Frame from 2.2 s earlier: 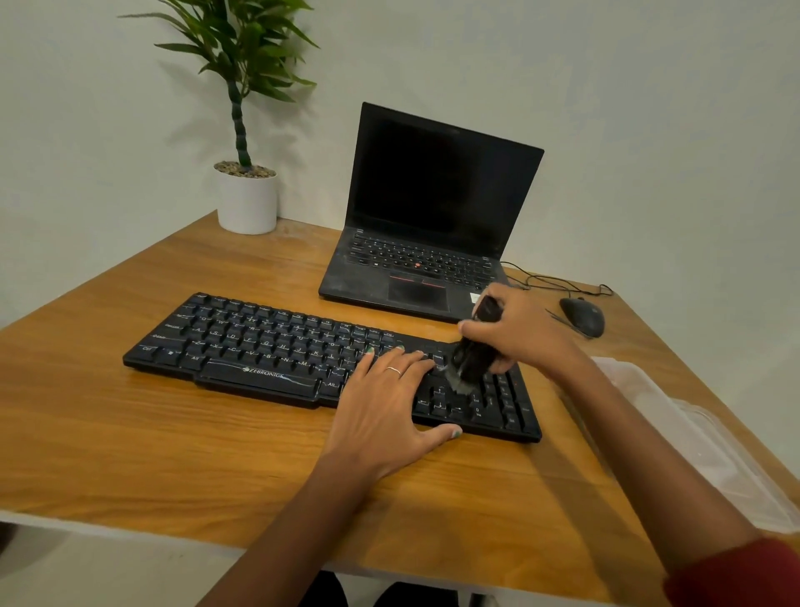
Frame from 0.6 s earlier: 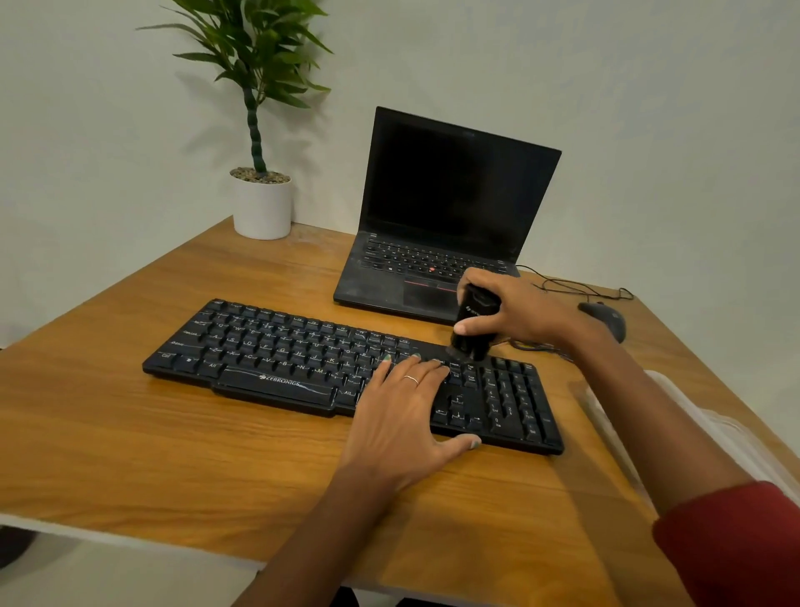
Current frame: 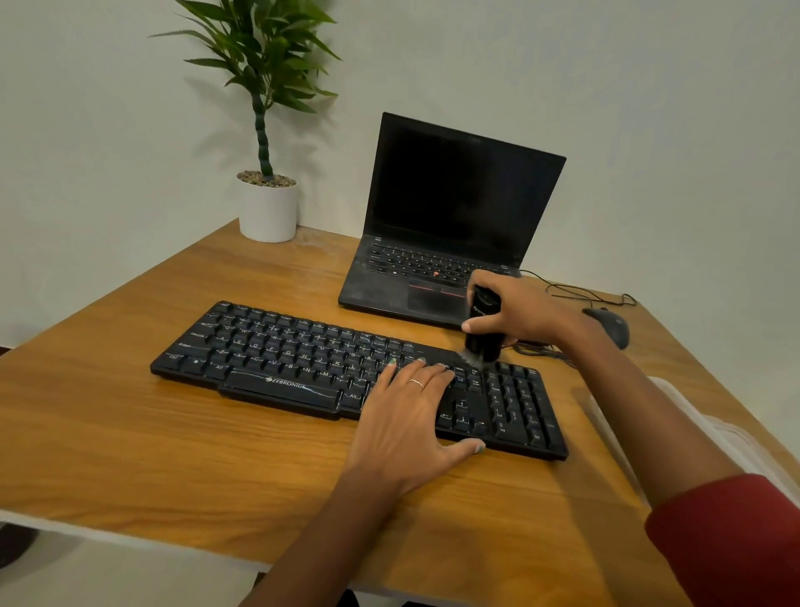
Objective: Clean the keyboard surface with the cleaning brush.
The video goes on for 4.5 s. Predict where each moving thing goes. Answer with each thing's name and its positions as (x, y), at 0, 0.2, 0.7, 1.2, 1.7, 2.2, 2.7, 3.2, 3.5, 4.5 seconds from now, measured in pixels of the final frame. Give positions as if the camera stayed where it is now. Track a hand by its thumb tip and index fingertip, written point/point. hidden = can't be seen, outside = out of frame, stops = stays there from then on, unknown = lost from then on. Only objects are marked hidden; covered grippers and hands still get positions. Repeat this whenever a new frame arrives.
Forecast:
black cleaning brush: (484, 325) (466, 323) (470, 327) (449, 319) (439, 316) (436, 319) (465, 331) (488, 333) (483, 338) (499, 391)
left hand: (490, 432)/(457, 351) (490, 432)/(456, 350) (490, 431)/(455, 350) (493, 434)/(456, 356) (489, 430)/(398, 330) (493, 428)/(399, 322) (492, 429)/(403, 322) (490, 433)/(409, 330) (491, 431)/(413, 327) (490, 433)/(420, 334)
right hand: (459, 323)/(466, 300) (450, 318)/(458, 299) (449, 327)/(458, 303) (431, 308)/(447, 291) (426, 296)/(444, 282) (424, 298)/(442, 281) (445, 323)/(458, 301) (477, 316)/(495, 295) (468, 320)/(486, 300) (475, 361)/(494, 348)

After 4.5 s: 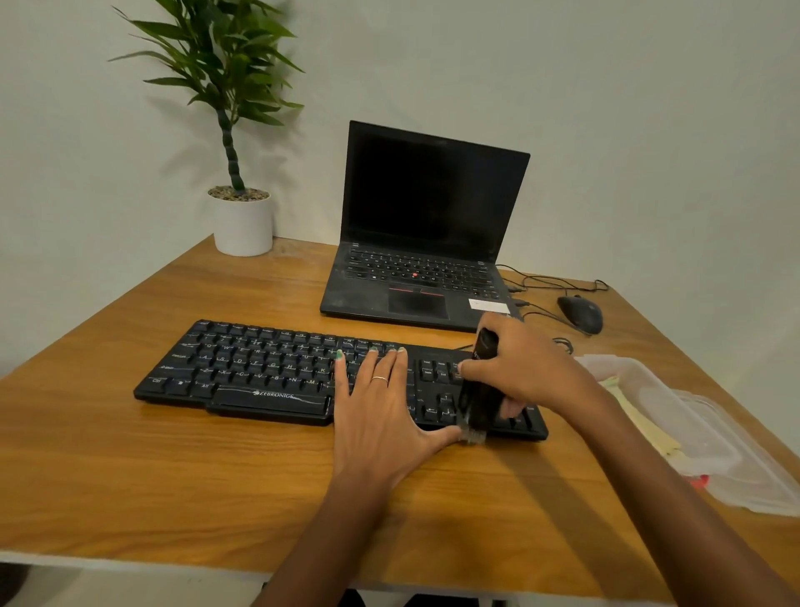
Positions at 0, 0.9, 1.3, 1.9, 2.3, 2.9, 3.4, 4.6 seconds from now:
black cleaning brush: (480, 384) (468, 359) (459, 350) (459, 322) (452, 339) (455, 366) (460, 367) (450, 365)
left hand: (474, 425)/(402, 336) (474, 427)/(415, 339) (472, 422)/(417, 341) (463, 407)/(411, 336) stops
right hand: (456, 358)/(473, 343) (450, 339)/(466, 320) (436, 327)/(449, 307) (444, 306)/(461, 295) (436, 320)/(450, 301) (434, 340)/(451, 323) (436, 347)/(455, 331) (429, 341)/(444, 325)

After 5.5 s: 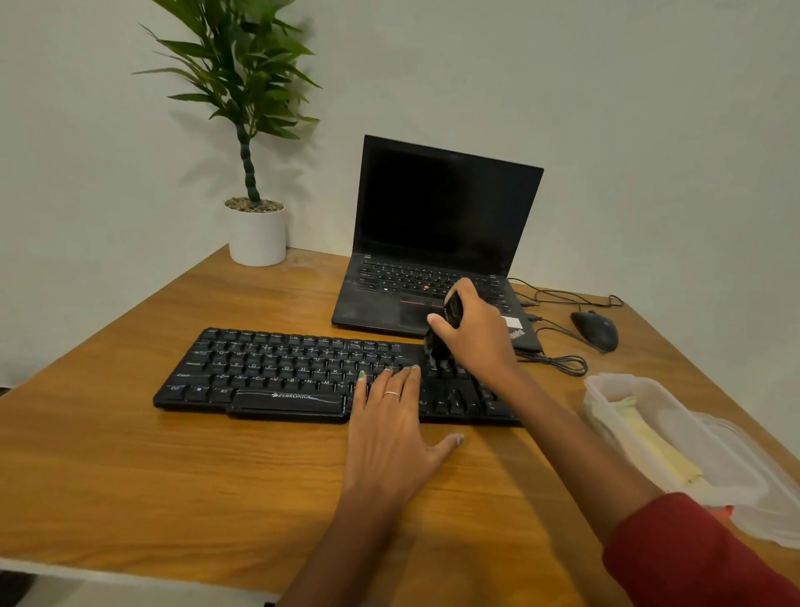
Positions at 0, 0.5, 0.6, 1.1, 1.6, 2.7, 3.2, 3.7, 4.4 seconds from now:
black cleaning brush: (444, 330) (447, 349) (442, 330) (461, 336) (486, 373) (462, 354) (452, 333) (457, 358) (464, 365)
black external keyboard: (349, 378) (350, 378) (349, 379) (351, 379) (375, 401) (380, 394) stops
left hand: (467, 421)/(417, 349) (466, 418)/(416, 348) (467, 418)/(416, 348) (462, 415)/(419, 347) (493, 458)/(443, 389) (421, 451)/(383, 362) (413, 437)/(383, 369) (410, 434)/(382, 375) (409, 435)/(380, 377)
right hand: (431, 312)/(449, 297) (431, 327)/(445, 307) (427, 313)/(444, 294) (443, 318)/(460, 298) (455, 360)/(463, 330) (451, 330)/(464, 318) (441, 311)/(455, 301) (444, 334)/(455, 319) (447, 340)/(462, 323)

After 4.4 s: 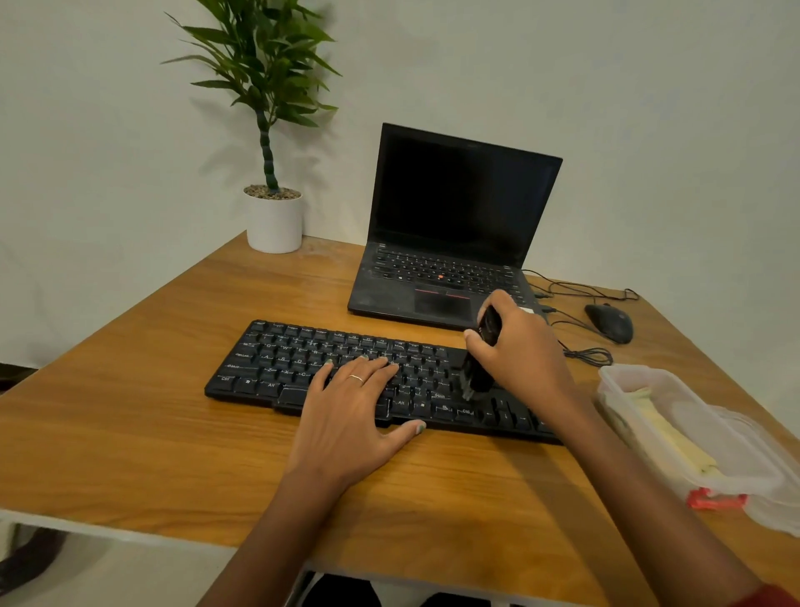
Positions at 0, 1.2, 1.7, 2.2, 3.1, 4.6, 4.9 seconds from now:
black cleaning brush: (480, 353) (447, 313) (457, 324) (454, 328) (464, 339) (471, 363) (477, 365)
right hand: (463, 328)/(478, 311) (437, 291)/(452, 278) (442, 299)/(455, 285) (441, 304)/(452, 290) (450, 315)/(463, 305) (455, 331)/(467, 312) (461, 333)/(473, 320)

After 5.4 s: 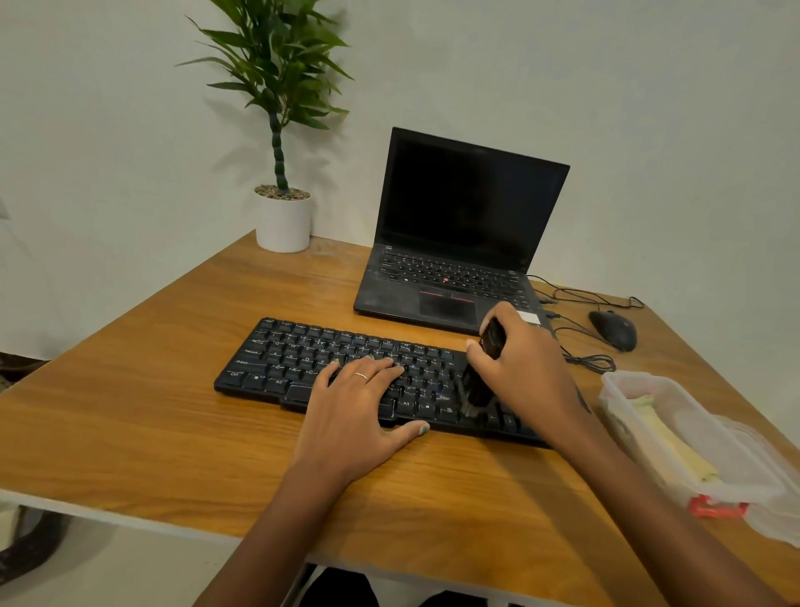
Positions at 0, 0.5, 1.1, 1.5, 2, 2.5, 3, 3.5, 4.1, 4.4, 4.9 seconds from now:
black cleaning brush: (482, 365) (460, 366) (455, 361) (455, 370) (464, 359) (463, 348) (460, 340) (466, 339) (462, 326) (465, 328) (462, 339)
right hand: (467, 337)/(482, 326) (444, 337)/(457, 329) (438, 331)/(454, 323) (436, 338)/(448, 327) (449, 331)/(462, 321) (450, 317)/(462, 309) (448, 313)/(461, 303) (454, 310)/(465, 299) (454, 299)/(467, 292) (459, 302)/(472, 293) (451, 310)/(461, 301)

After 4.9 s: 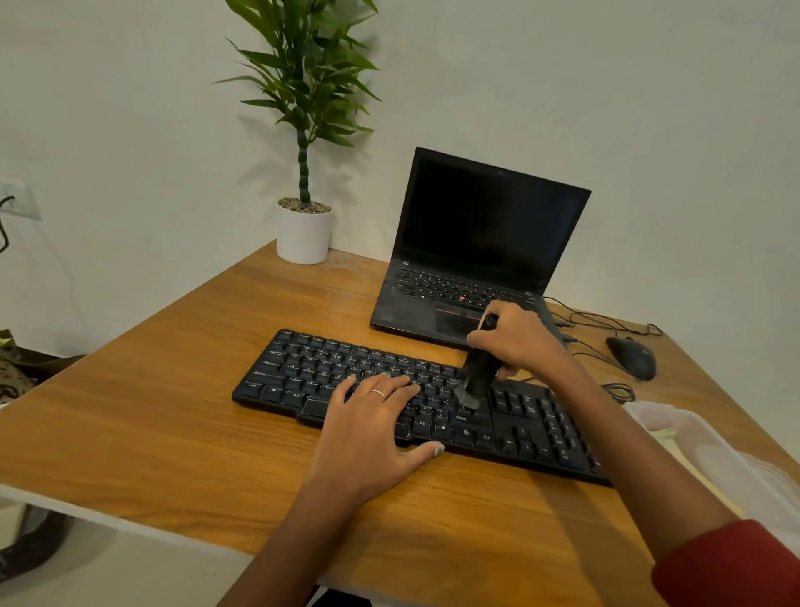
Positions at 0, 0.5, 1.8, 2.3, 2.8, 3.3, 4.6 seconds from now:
black cleaning brush: (480, 360) (468, 342) (470, 341) (466, 335) (469, 339) (475, 351) (474, 387)
right hand: (469, 331)/(480, 322) (461, 320)/(470, 313) (465, 318)/(477, 310) (458, 318)/(468, 310) (460, 321)/(471, 313) (458, 329)/(468, 322) (458, 356)/(470, 347)

